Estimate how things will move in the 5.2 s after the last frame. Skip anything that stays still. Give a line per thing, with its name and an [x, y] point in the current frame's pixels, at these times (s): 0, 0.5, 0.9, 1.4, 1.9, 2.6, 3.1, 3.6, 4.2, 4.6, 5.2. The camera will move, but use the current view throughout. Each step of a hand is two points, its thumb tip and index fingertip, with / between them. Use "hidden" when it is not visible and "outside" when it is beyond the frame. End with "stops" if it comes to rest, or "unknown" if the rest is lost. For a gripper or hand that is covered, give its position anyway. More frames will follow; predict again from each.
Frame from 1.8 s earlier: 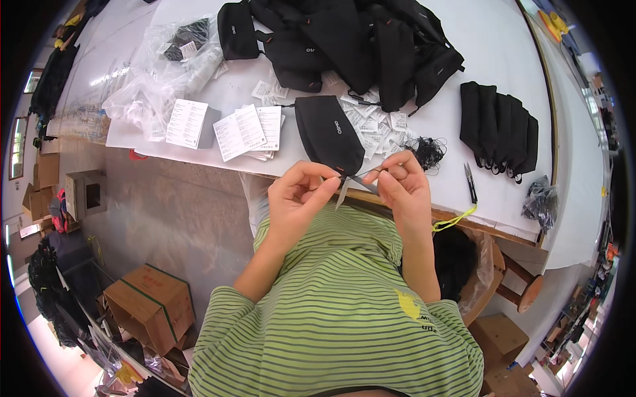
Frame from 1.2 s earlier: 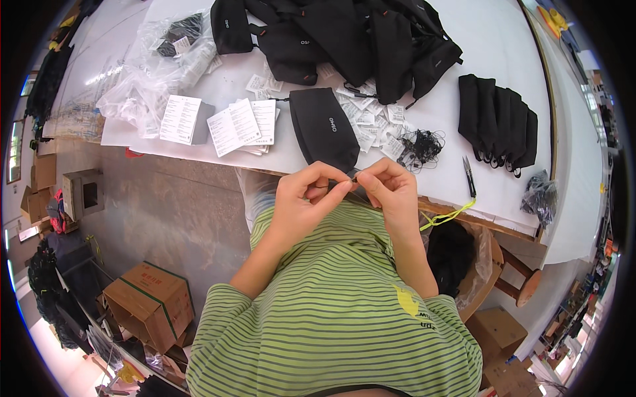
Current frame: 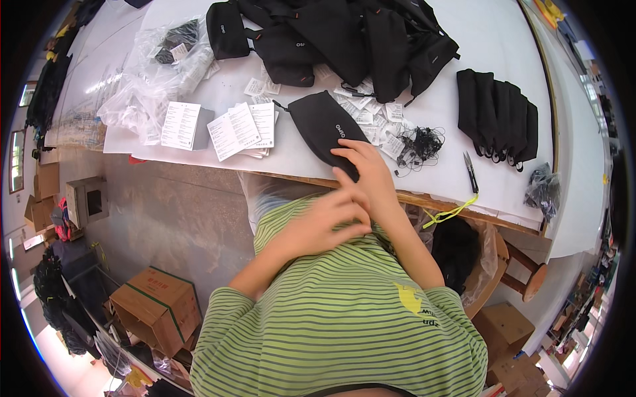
black zippered pouch: [326, 129] [346, 161] [341, 175] [339, 177] [325, 160] [333, 157] [330, 160] [339, 158] [336, 160] [339, 152] [338, 159]
black and white hang tag with string: [364, 205] [374, 207] [364, 210] [365, 212] [360, 205] [371, 202] [439, 144] [436, 104] [354, 148] hidden hidden
left hand: [364, 231]/[363, 224] [325, 173]/[335, 156] [329, 190]/[337, 177] [331, 197]/[338, 183] [335, 184]/[332, 166] [338, 183]/[334, 154] [318, 180]/[311, 169] [314, 176]/[327, 165] [326, 177]/[330, 166] [341, 172]/[348, 151] [345, 114]/[346, 109]
right hand: [335, 173]/[338, 151] [380, 162]/[372, 156] [361, 180]/[358, 167] [360, 180]/[359, 171] [352, 146]/[351, 134] [363, 203]/[371, 187] [467, 174]/[439, 144] [445, 114]/[423, 114] [372, 152]/[377, 152] [355, 167]/[362, 154] [364, 177]/[374, 169]

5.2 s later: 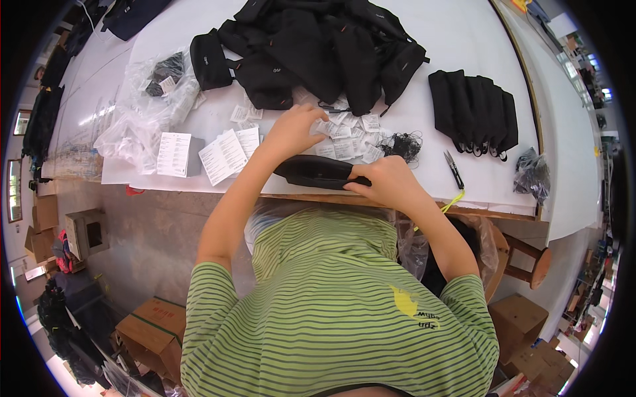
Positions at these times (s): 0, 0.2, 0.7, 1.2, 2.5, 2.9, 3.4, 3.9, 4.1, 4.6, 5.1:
black zippered pouch: [322, 173] [324, 171] [327, 174] [331, 170] [327, 170] [319, 171] [328, 173] [336, 171] [336, 171] [323, 170] [322, 165]
small white silica gel packet: hidden [325, 117] [335, 159] [328, 163] hidden hidden hidden hidden hidden hidden hidden
left hand: [326, 130]/[326, 125] [324, 125]/[326, 118] [322, 157]/[322, 150] [324, 181]/[321, 164] [313, 175]/[310, 171] [262, 189]/[259, 188] [324, 185]/[321, 180] [334, 189]/[330, 185] [333, 184]/[328, 180] [303, 201]/[301, 197] [255, 251]/[251, 257]
right hand: [349, 187]/[358, 179] [349, 183]/[358, 176] [350, 182]/[359, 175] [352, 181]/[356, 169] [350, 186]/[354, 179] [351, 192]/[349, 186] [351, 195]/[349, 191] [350, 196]/[351, 191] [350, 194]/[352, 189] [350, 187]/[349, 166] [349, 174]/[353, 164]

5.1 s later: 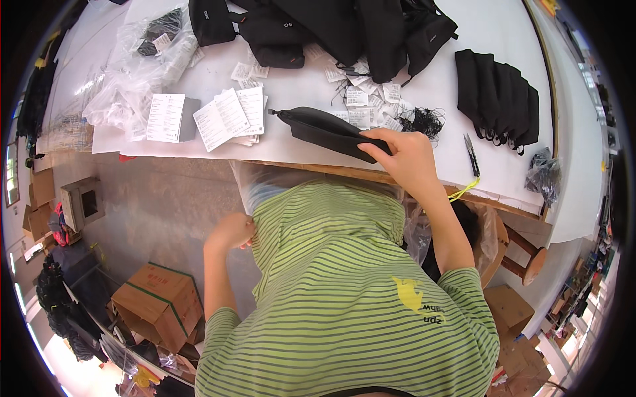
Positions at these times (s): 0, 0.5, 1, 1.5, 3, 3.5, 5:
black zippered pouch: [333, 134] [301, 106] [341, 130] [358, 145] [356, 153] [355, 169] [334, 146]
left hand: [253, 222]/[248, 229] [307, 124]/[301, 98] [338, 139]/[337, 117] [359, 150]/[360, 135] [361, 155]/[349, 124] [346, 140]/[341, 119] [298, 133]/[288, 121]
right hand: [363, 147]/[368, 136] [358, 134]/[356, 125] [387, 117]/[380, 105] [397, 109]/[403, 101] [373, 131]/[378, 101] [368, 128]/[366, 112] [369, 170]/[375, 147]

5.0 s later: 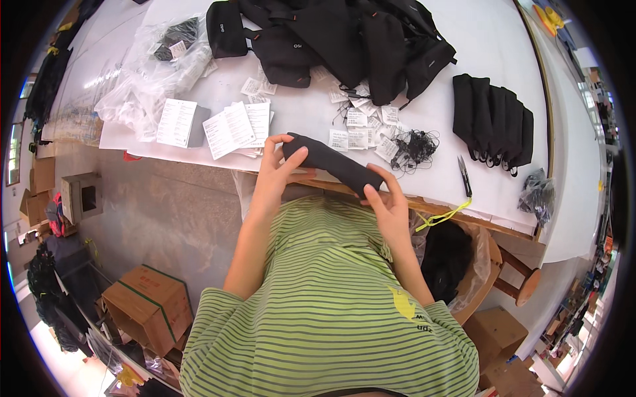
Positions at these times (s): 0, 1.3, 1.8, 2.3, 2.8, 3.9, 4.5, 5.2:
black zippered pouch: [333, 164] [334, 160] [335, 161] [334, 162] [333, 161] [347, 175] [349, 195] [345, 203]
left hand: [301, 149]/[292, 137] [303, 149]/[297, 141] [303, 149]/[298, 142] [304, 150]/[298, 143] [304, 151]/[298, 143] [336, 186]/[334, 169] [347, 208]/[348, 194] [344, 212]/[347, 199]
right hand: [364, 188]/[371, 166] [366, 167]/[370, 159] [365, 174]/[378, 160] [367, 179]/[377, 162] [366, 180]/[376, 161] [367, 190]/[374, 166] [361, 209]/[369, 186] [366, 209]/[369, 188]

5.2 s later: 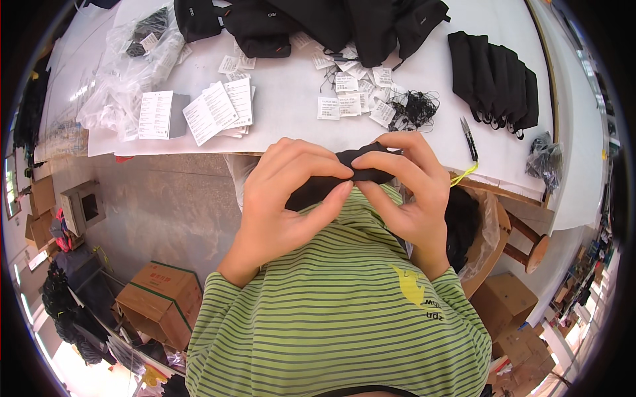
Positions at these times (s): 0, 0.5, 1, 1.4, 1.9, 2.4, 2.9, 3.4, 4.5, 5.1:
black zippered pouch: [338, 177] [337, 179] [335, 177] [334, 181] [331, 182] [328, 192] [330, 177] [327, 183] [300, 165] [102, 82]
left hand: [338, 187]/[340, 172] [328, 188]/[329, 175] [326, 184]/[329, 173] [324, 183]/[325, 173] [325, 186]/[320, 176] [324, 181]/[322, 172] [323, 176]/[320, 167] [342, 187]/[341, 133] [305, 184]/[305, 124] [118, 75]/[100, 86]
right hand: [363, 182]/[364, 158] [358, 182]/[360, 161] [356, 183]/[355, 161] [353, 184]/[352, 164] [348, 185]/[347, 167] [349, 183]/[347, 163] [350, 175]/[347, 154] [359, 164]/[360, 129] [404, 123]/[393, 107] [393, 127]/[383, 119]

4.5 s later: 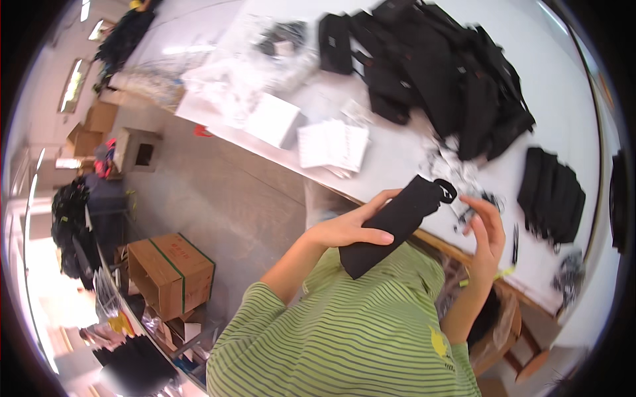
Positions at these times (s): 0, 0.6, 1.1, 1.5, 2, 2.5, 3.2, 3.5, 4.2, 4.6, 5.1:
black zippered pouch: [393, 225] [214, 60] [213, 65] stops
black and white hang tag: [333, 144] [333, 144] [333, 144] [333, 144] [333, 144] [333, 144] [336, 149] [367, 158] [417, 203] [418, 207] [413, 234]
thin black tag string: hidden hidden hidden hidden hidden hidden [517, 165] [479, 186] [441, 203] [439, 205] [436, 213]
left hand: [391, 241]/[400, 191] [235, 63]/[210, 62] [268, 60]/[256, 50] outside [407, 280]/[399, 288] [339, 149]/[298, 130] [331, 145]/[317, 136] [363, 149]/[354, 142] [425, 205]/[430, 191] [426, 209]/[434, 191] [416, 201]/[428, 201]
right hand: [475, 218]/[471, 203] [465, 218]/[459, 208] [470, 218]/[465, 209] [467, 209]/[463, 200] [442, 182]/[442, 177] [426, 166]/[429, 161] [514, 149]/[516, 150] [498, 172]/[495, 167] [438, 207]/[442, 204] [440, 205]/[444, 204] [434, 218]/[440, 213]

